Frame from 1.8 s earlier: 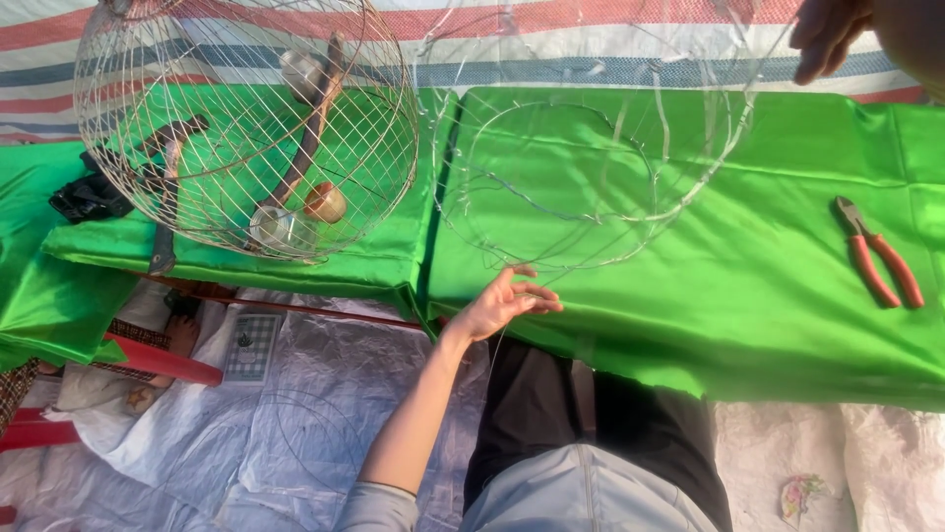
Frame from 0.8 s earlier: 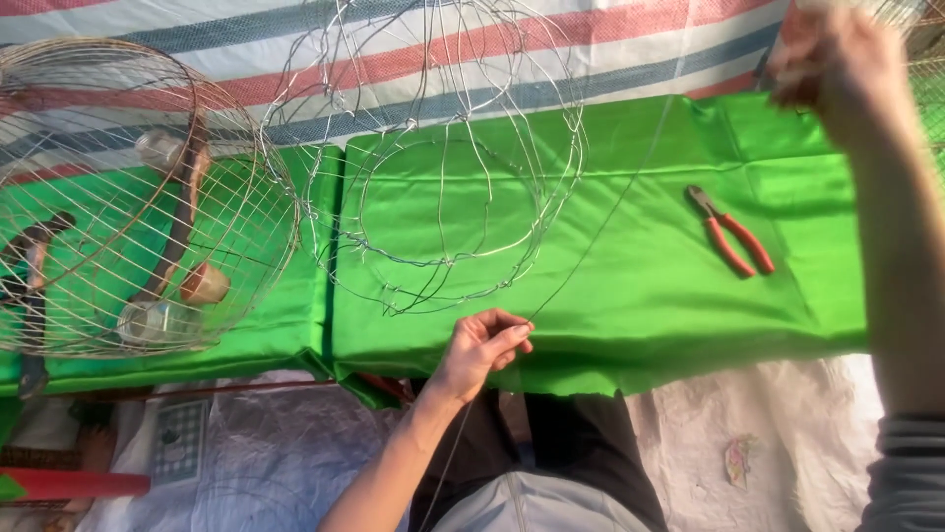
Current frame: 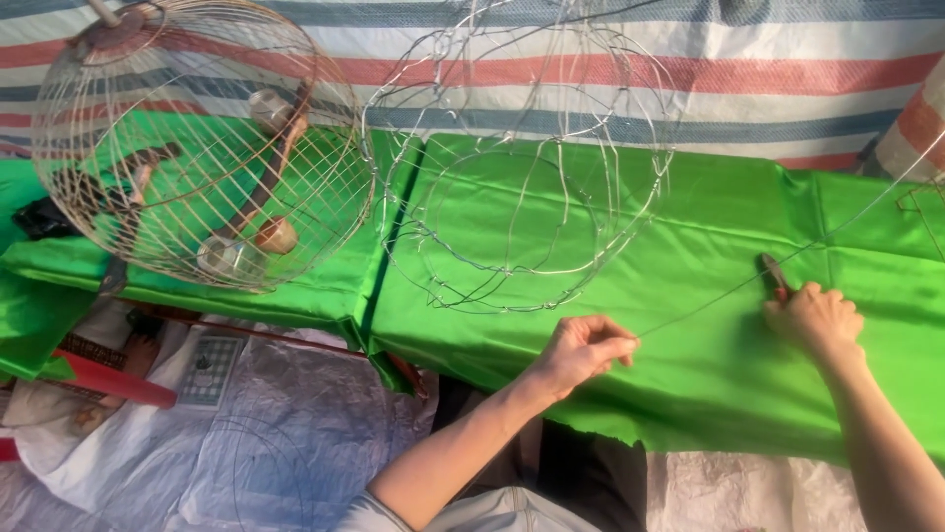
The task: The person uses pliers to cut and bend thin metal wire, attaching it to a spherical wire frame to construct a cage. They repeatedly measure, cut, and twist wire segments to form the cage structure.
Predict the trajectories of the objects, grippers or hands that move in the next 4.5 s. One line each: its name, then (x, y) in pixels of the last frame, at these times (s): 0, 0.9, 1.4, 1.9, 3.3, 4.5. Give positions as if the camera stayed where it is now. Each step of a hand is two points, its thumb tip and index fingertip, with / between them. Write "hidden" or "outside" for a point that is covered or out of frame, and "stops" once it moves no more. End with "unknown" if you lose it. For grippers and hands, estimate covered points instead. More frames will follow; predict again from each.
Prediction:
red-handled pliers: (787, 293) (670, 314) (728, 371) (743, 340) (726, 343) (731, 336)
length of thin metal wire: (783, 262) (804, 229) (794, 199) (795, 198) (788, 207) (794, 200)
left hand: (633, 347)/(632, 349) (672, 316)/(672, 318) (676, 300)/(679, 299) (675, 306)/(674, 310) (664, 310)/(662, 310) (750, 334)/(699, 349)
right hand: (774, 292)/(806, 309) (678, 302)/(683, 321) (725, 372)/(714, 371) (717, 350)/(720, 338) (698, 357)/(708, 358) (685, 365)/(677, 344)

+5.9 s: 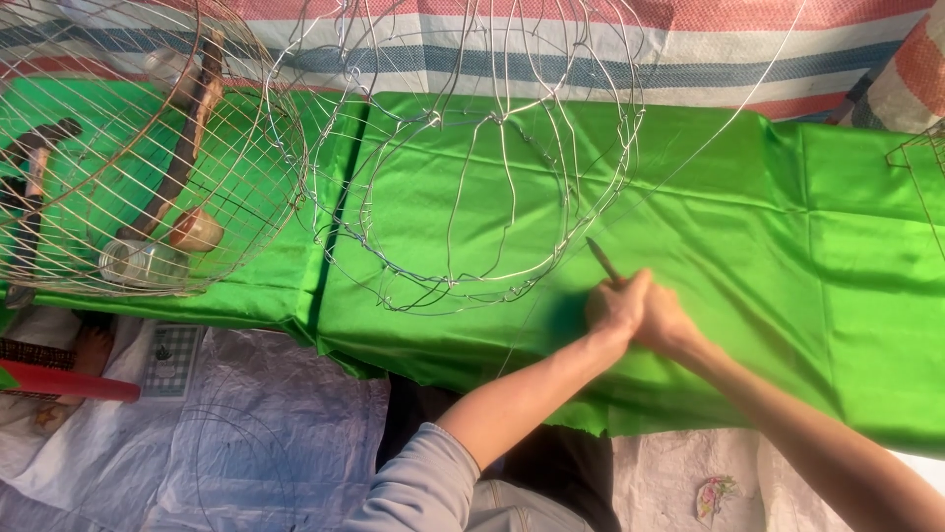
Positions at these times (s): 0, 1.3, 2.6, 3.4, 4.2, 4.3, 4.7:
red-handled pliers: (620, 282) (612, 300) (781, 290) (742, 317) (790, 269) stops
length of thin metal wire: (723, 127) (759, 169) (841, 165) (665, 229) (718, 422) (708, 419) (762, 199)
right hand: (611, 331)/(615, 319) (600, 332)/(606, 313) (744, 291)/(749, 294) (740, 324)/(717, 308) (756, 451)/(662, 301) (741, 476)/(615, 341) (805, 129)/(808, 89)

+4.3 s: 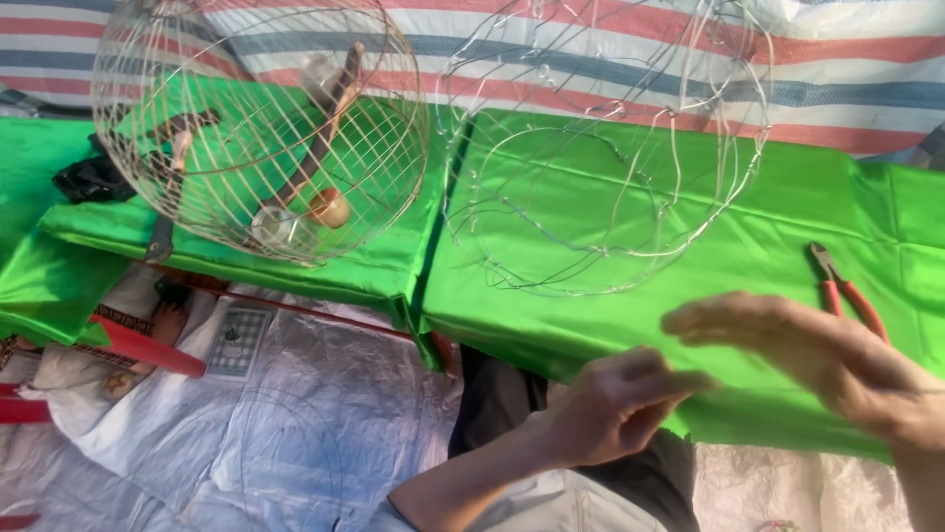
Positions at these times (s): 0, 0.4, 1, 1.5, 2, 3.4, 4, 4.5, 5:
silver wire cage frame: (605, 133) (605, 133) (635, 105) (670, 109) (744, 126) (736, 100) (731, 94) (752, 83) (744, 88)
length of thin metal wire: (783, 389) (828, 215) (828, 148) (933, 136) outside outside outside outside outside
left hand: (673, 391)/(704, 383) (494, 206)/(477, 163) (499, 128)/(443, 91) (493, 128)/(467, 72) (557, 132)/(542, 78) (707, 9)/outside outside outside outside
right hand: (840, 390)/(705, 301) (875, 151)/(878, 117) (785, 133)/(753, 120) (843, 140)/(819, 136) (902, 203)/(869, 191) (858, 15)/outside outside outside outside/(789, 2)

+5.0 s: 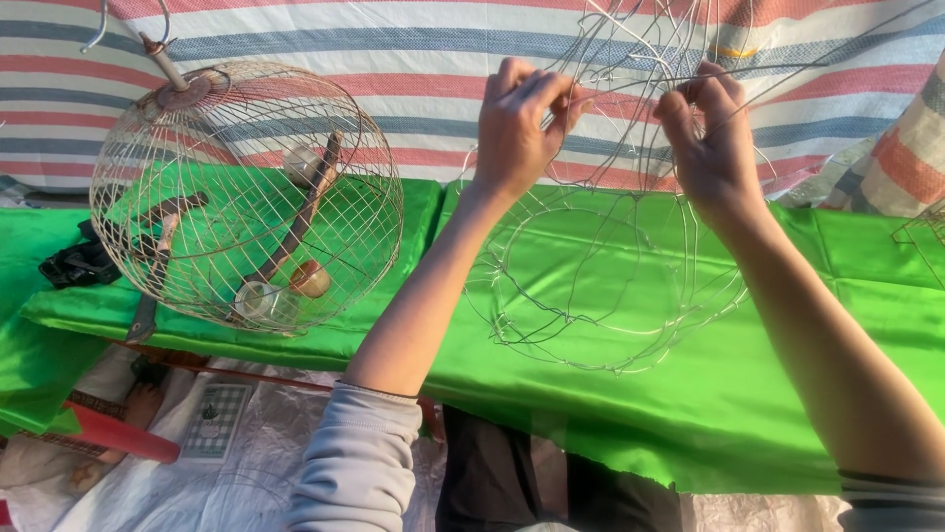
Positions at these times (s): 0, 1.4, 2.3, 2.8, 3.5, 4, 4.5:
length of thin metal wire: (783, 83) (760, 75) (750, 69) (763, 62) (753, 66) stops
left hand: (585, 96)/(573, 90) (622, 85)/(605, 78) (564, 38)/(569, 24) (551, 20)/(546, 24) (624, 49)/(597, 28) (623, 50)/(589, 50) (616, 68)/(578, 69)
right hand: (664, 102)/(663, 112) (666, 74)/(650, 99) (664, 63)/(647, 97) (672, 55)/(653, 94) (665, 59)/(649, 91) (675, 56)/(653, 92) (675, 49)/(657, 80)

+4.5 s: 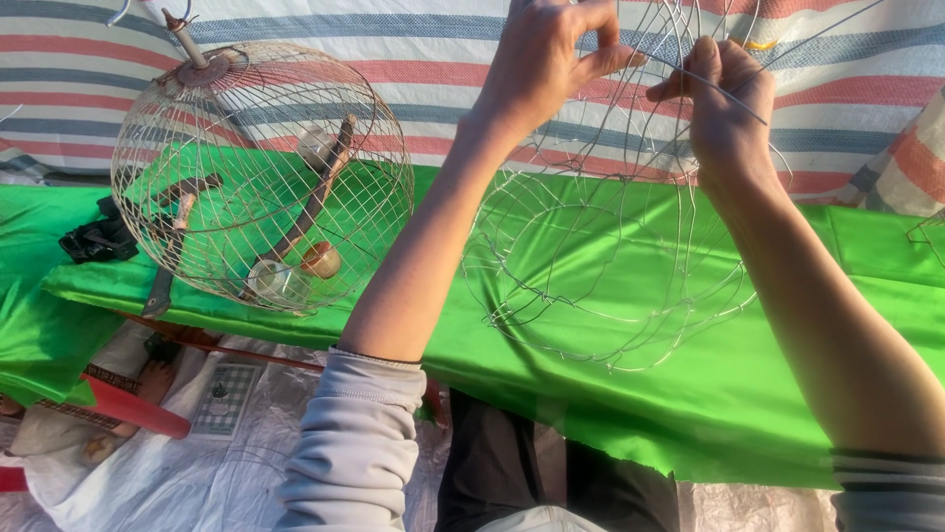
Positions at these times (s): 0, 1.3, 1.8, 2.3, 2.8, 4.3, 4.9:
length of thin metal wire: (780, 56) (769, 52) (766, 53) (789, 61) (786, 58) (798, 40) (789, 27)
left hand: (641, 54)/(601, 54) (632, 28)/(594, 59) (613, 50)/(607, 51) (634, 53)/(613, 48) (636, 57)/(613, 47) outside outside/(576, 17)
right hand: (702, 36)/(682, 68) (695, 35)/(671, 72) (679, 44)/(665, 56) (667, 59)/(668, 51) (653, 64)/(644, 26) (686, 40)/outside (676, 40)/outside

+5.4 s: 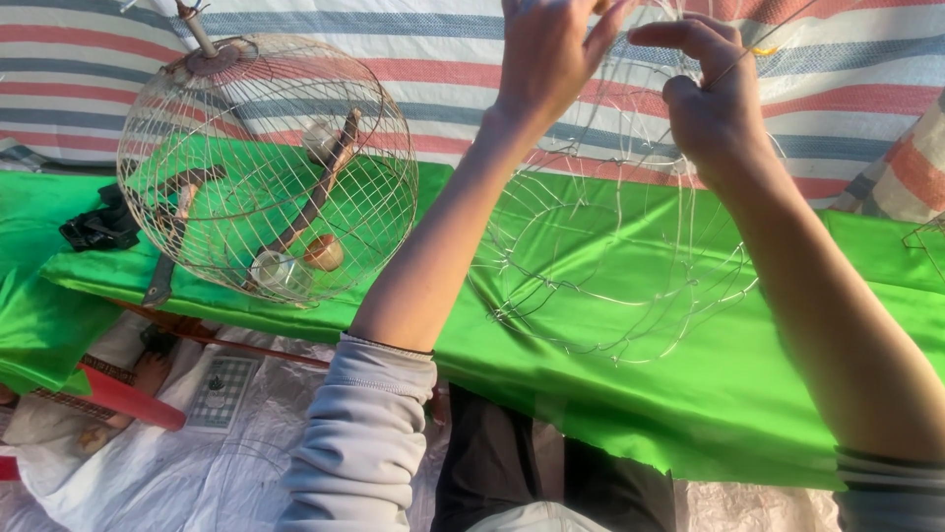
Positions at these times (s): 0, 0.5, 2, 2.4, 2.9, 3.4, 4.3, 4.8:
silver wire cage frame: (626, 177) (621, 184) (632, 197) (629, 206) (627, 214) (644, 243) stops
length of thin metal wire: (753, 47) (745, 65) (858, 215) (855, 243) (782, 281) (680, 280) (644, 162) (684, 195)
right hand: (680, 98)/(635, 33) (690, 110)/(644, 67) (821, 153)/(773, 120) (851, 142)/(831, 171) (714, 259)/(729, 304) (626, 279)/(656, 323) (623, 231)/(607, 175) (627, 196)/(615, 228)

